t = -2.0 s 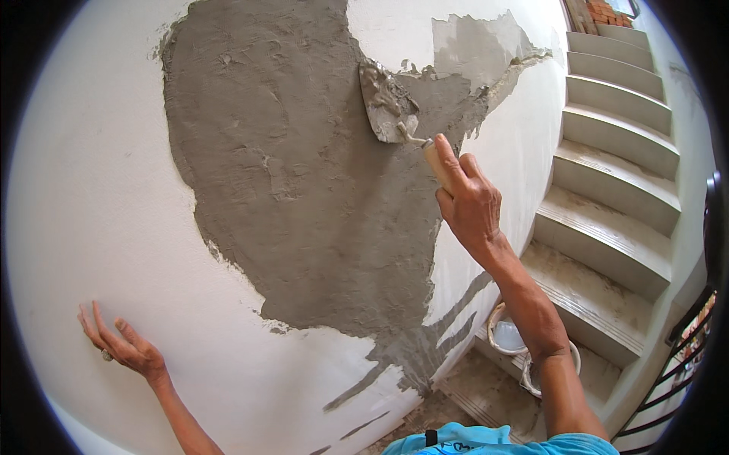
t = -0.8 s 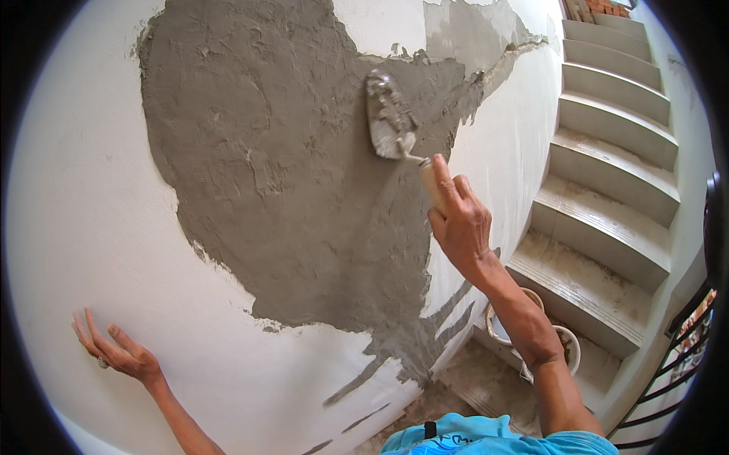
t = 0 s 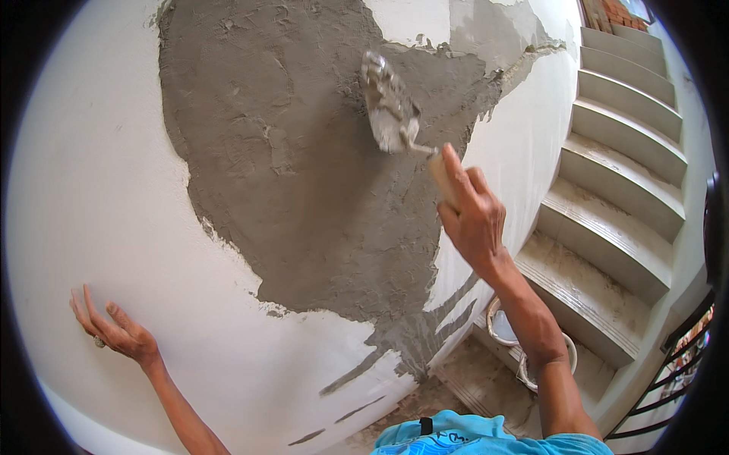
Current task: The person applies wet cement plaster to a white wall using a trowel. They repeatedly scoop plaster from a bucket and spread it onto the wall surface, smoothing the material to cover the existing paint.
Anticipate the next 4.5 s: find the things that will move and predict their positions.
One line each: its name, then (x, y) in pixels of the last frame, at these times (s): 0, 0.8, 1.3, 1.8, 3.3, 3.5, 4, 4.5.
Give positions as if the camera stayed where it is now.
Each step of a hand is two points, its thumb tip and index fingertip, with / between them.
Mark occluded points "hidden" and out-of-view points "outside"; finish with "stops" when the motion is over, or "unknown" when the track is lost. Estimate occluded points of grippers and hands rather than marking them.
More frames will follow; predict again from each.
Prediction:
pointed trowel with wooden handle: (399, 127) (402, 148) (404, 150) (410, 147) (334, 99) (331, 82) (313, 115) (303, 120)
right hand: (449, 203)/(444, 150) (463, 208)/(447, 164) (480, 207)/(452, 159) (482, 216)/(461, 165) (420, 151)/(389, 103) (428, 143)/(396, 86) (421, 143)/(376, 101) (413, 141)/(362, 103)

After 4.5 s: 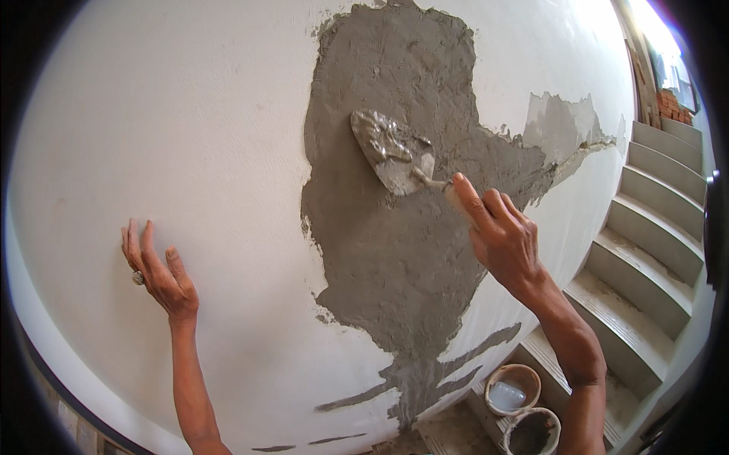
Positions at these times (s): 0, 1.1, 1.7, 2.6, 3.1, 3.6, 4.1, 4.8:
pointed trowel with wooden handle: (408, 167) (406, 230) (416, 254) (425, 174) (392, 153) (436, 221) (402, 269) (417, 264)
right hand: (483, 209)/(459, 171) (477, 262)/(455, 234) (478, 286)/(459, 259) (480, 241)/(467, 197) (455, 211)/(435, 171) (493, 274)/(478, 235) (465, 298)/(443, 273) (473, 302)/(456, 273)

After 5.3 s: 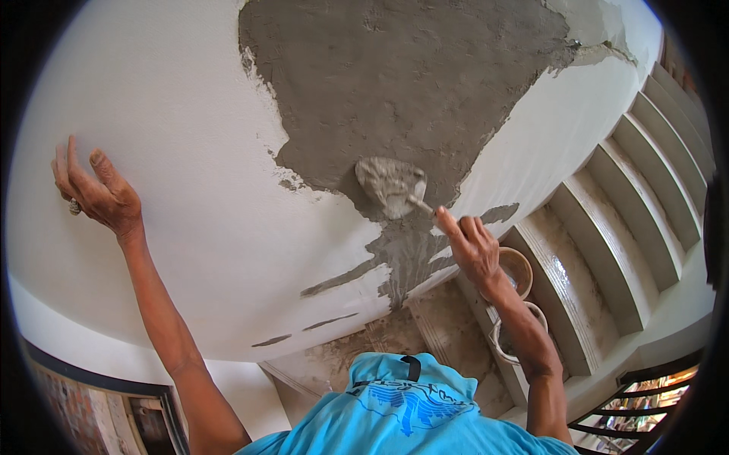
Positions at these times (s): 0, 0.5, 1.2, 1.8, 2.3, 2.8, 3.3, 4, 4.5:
pointed trowel with wooden handle: (402, 195) (400, 169) (414, 248) (477, 299) (497, 328) (516, 349) (523, 355) (535, 355) (521, 363)
left hand: (102, 152)/(78, 133) (108, 176)/(84, 156) (319, 336)/(319, 322) (444, 346)/(440, 345) (489, 358)/(485, 362) (466, 349)/(463, 348) (487, 337)/(482, 333) (506, 338)/(500, 335) (509, 340)/(504, 338)
right hand: (458, 228)/(441, 204) (455, 211)/(439, 185) (463, 271)/(444, 251) (474, 346)/(490, 323) (481, 363)/(498, 351) (499, 377)/(500, 371) (512, 386)/(509, 383) (518, 387)/(529, 375) (515, 385)/(525, 372)

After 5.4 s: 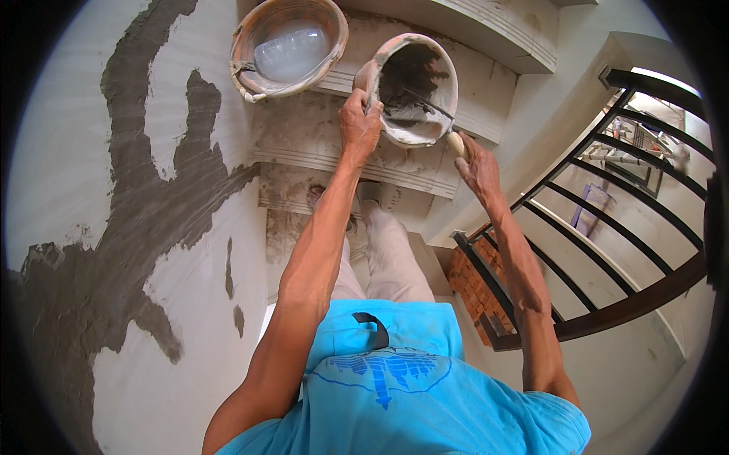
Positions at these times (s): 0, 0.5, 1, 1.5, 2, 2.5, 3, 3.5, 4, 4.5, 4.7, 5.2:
pointed trowel with wooden handle: (440, 110) (438, 123) (442, 119) (442, 128) (448, 144) (477, 163) (464, 130) (442, 118) (433, 124) (438, 129) (449, 134) (471, 130)
white bucket of cement plaster: (410, 90) (403, 79) (408, 67) (407, 65) (409, 65) (414, 66) (408, 70) stops
left hand: (380, 104)/(369, 107) (359, 79)/(355, 93) (362, 49)/(357, 64) (362, 42)/(355, 55) (360, 39)/(353, 51) (366, 38)/(360, 49) (366, 43)/(357, 57) (372, 36)/(364, 50) (366, 26)/(361, 33) (357, 25)/(351, 24) (357, 26)/(349, 27) (354, 43)/(348, 55)
right hand: (461, 161)/(461, 133) (459, 169)/(465, 155) (451, 165)/(458, 153) (451, 175)/(458, 164) (451, 193)/(459, 183) (459, 214)/(464, 203) (462, 188)/(452, 176) (436, 160)/(444, 146) (430, 140)/(429, 122) (433, 147)/(433, 128) (438, 160)/(441, 142) (454, 177)/(452, 159)

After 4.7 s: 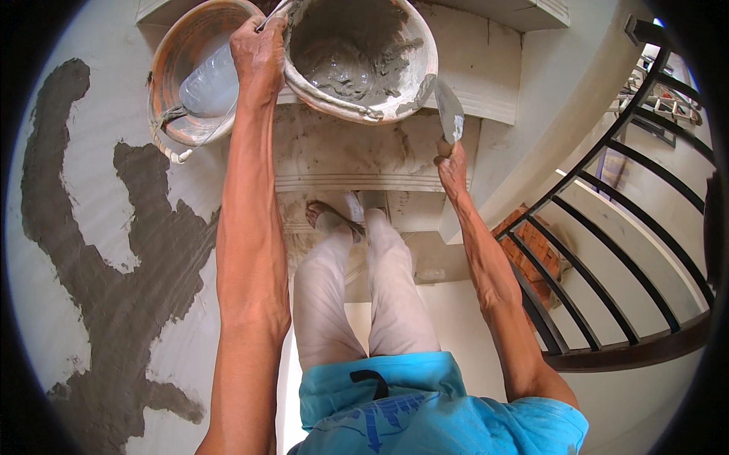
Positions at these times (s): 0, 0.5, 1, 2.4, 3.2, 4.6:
pointed trowel with wooden handle: (450, 122) (476, 119) (489, 114) (445, 60) (469, 57) (469, 103)
white bucket of cement plaster: (358, 55) (357, 62) (357, 64) (356, 68) (351, 67) (373, 64)
left hand: (285, 18)/(280, 21) (283, 42)/(282, 61) (290, 43)/(286, 66) (292, 31)/(288, 47) (293, 23)/(286, 36) (322, 32)/(313, 56)
right hand: (442, 157)/(441, 133) (463, 186)/(457, 160) (495, 176)/(485, 156) (470, 88)/(463, 71) (493, 94)/(490, 80) (493, 165)/(482, 149)

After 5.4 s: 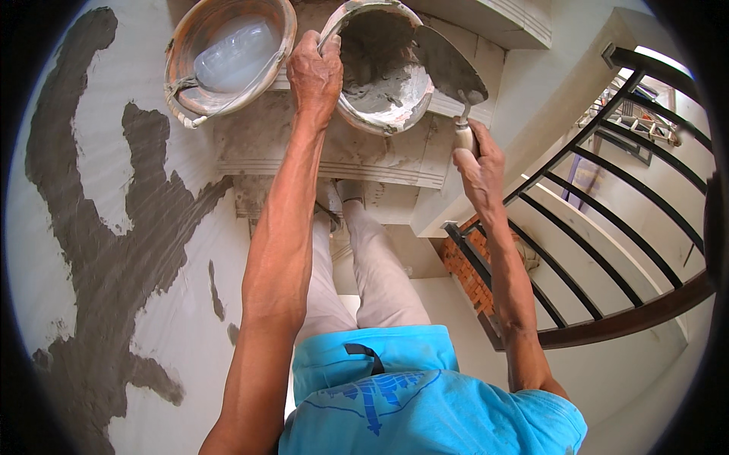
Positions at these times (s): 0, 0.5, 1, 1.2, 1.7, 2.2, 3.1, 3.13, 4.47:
pointed trowel with wooden handle: (460, 84) (442, 99) (423, 99) (415, 90) (397, 89) (387, 92) (377, 96) (379, 97) (395, 82)
white bucket of cement plaster: (377, 66) (379, 70) (384, 75) stops
left hand: (339, 37)/(326, 53) (345, 42)/(334, 63) (356, 46)/(342, 64) (350, 49)/(336, 66) (345, 48)/(333, 60) (345, 52)/(332, 65) (347, 53)/(332, 64) (345, 53)/(330, 64) (353, 57)/(345, 45)
right hand: (455, 150)/(456, 124) (474, 137)/(472, 126) (462, 138)/(452, 130) (467, 126)/(454, 111) (445, 104)/(443, 96) (421, 108)/(423, 104) (410, 117)/(408, 105) (412, 117)/(410, 106) (416, 103)/(417, 102)

